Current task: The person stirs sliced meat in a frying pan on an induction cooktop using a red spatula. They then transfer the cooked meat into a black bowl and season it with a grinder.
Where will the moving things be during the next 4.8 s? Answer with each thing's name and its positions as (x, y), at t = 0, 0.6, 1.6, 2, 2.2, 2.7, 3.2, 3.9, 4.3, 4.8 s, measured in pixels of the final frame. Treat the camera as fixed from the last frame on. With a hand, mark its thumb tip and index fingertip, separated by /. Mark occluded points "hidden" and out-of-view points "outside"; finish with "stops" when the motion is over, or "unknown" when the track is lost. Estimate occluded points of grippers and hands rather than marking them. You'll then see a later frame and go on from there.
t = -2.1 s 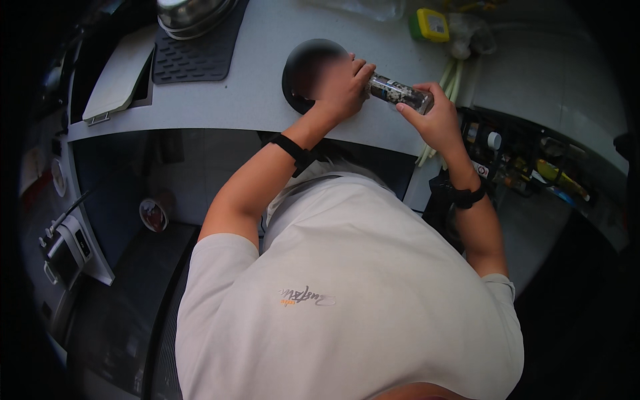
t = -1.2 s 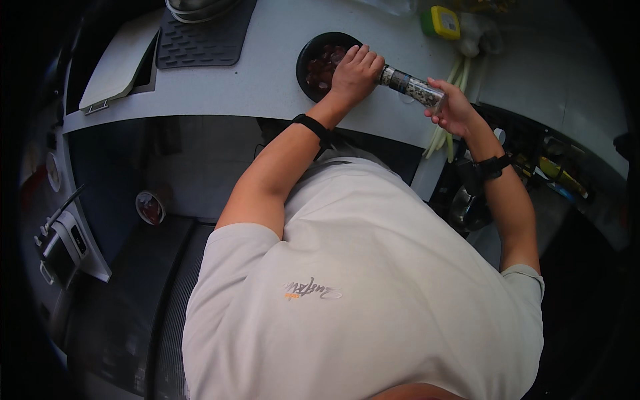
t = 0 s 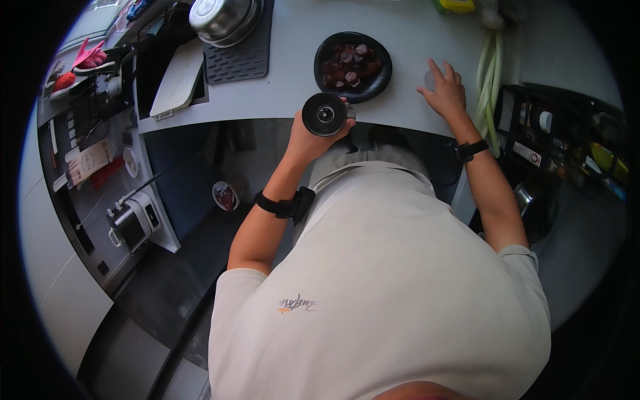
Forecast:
clear pepper grinder with black top: (327, 115) (317, 129) (273, 146) (273, 150) (273, 152) (296, 131) (345, 125) (397, 121) (363, 114) (249, 132)
clear plastic grinder cap: (431, 80) (395, 87) (243, 157) (263, 148) (276, 142) (303, 131) (348, 129) (406, 123) (378, 104) (248, 118)
left hand: (354, 123)/(343, 105) (332, 142)/(325, 128) (277, 157)/(281, 137) (286, 156)/(291, 137) (285, 158)/(290, 139) (297, 146)/(296, 127) (361, 143)/(359, 115) (352, 126)/(355, 109) (283, 111)/(284, 102) (209, 150)/(209, 147)
right hand: (423, 87)/(431, 63) (388, 101)/(391, 74) (242, 172)/(235, 143) (217, 175)/(226, 151) (219, 181)/(225, 155) (288, 146)/(302, 87) (316, 167)/(331, 77) (378, 136)/(383, 107) (350, 122)/(353, 96) (249, 141)/(237, 118)

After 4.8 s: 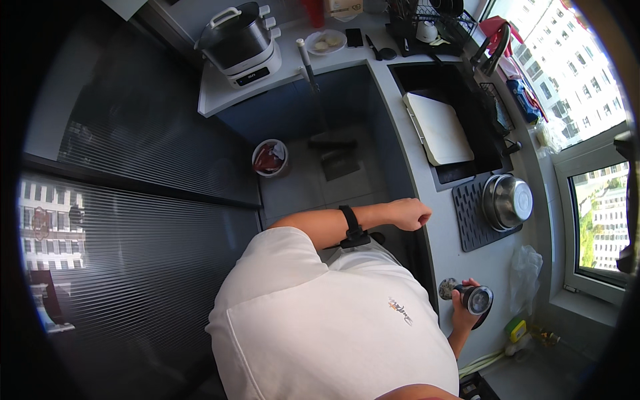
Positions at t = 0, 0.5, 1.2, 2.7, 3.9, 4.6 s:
clear pepper grinder with black top: (464, 294) (425, 287) (385, 196) (378, 146) (360, 370) outside
clear plastic grinder cap: (479, 300) (438, 288) (402, 197) (382, 144) (362, 371) outside
left hand: (417, 223)/(419, 223) (344, 175)/(343, 172) outside outside (503, 300)/(504, 282) outside
right hand: (454, 292)/(471, 281) (414, 284)/(431, 274) (373, 191)/(393, 184) (359, 137)/(375, 146) (353, 360)/(364, 369) outside

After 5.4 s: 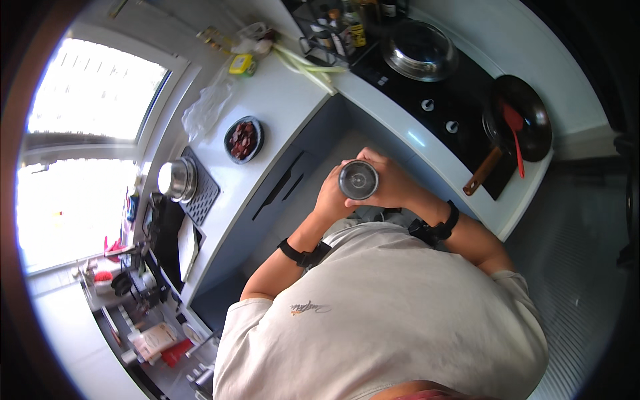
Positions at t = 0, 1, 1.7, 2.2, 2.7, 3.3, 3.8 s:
clear pepper grinder with black top: (357, 182) (362, 164) (382, 263) (399, 290) (433, 318) (454, 373) (493, 372)
clear plastic grinder cap: (358, 180) (360, 149) (383, 252) (401, 285) (436, 317) (457, 374) (500, 373)
left hand: (365, 194)/(363, 175) (363, 186)/(371, 167) (379, 281)/(390, 264) (390, 306)/(400, 292) (417, 328)/(431, 321) (437, 379)/(448, 374) (483, 378)/(490, 372)
right hand: (349, 206)/(344, 166) (436, 286)/(444, 285) (454, 343)/(458, 344) (422, 357)/(428, 359) (390, 380)/(396, 388) (363, 383)/(357, 385) (345, 383)/(338, 386)

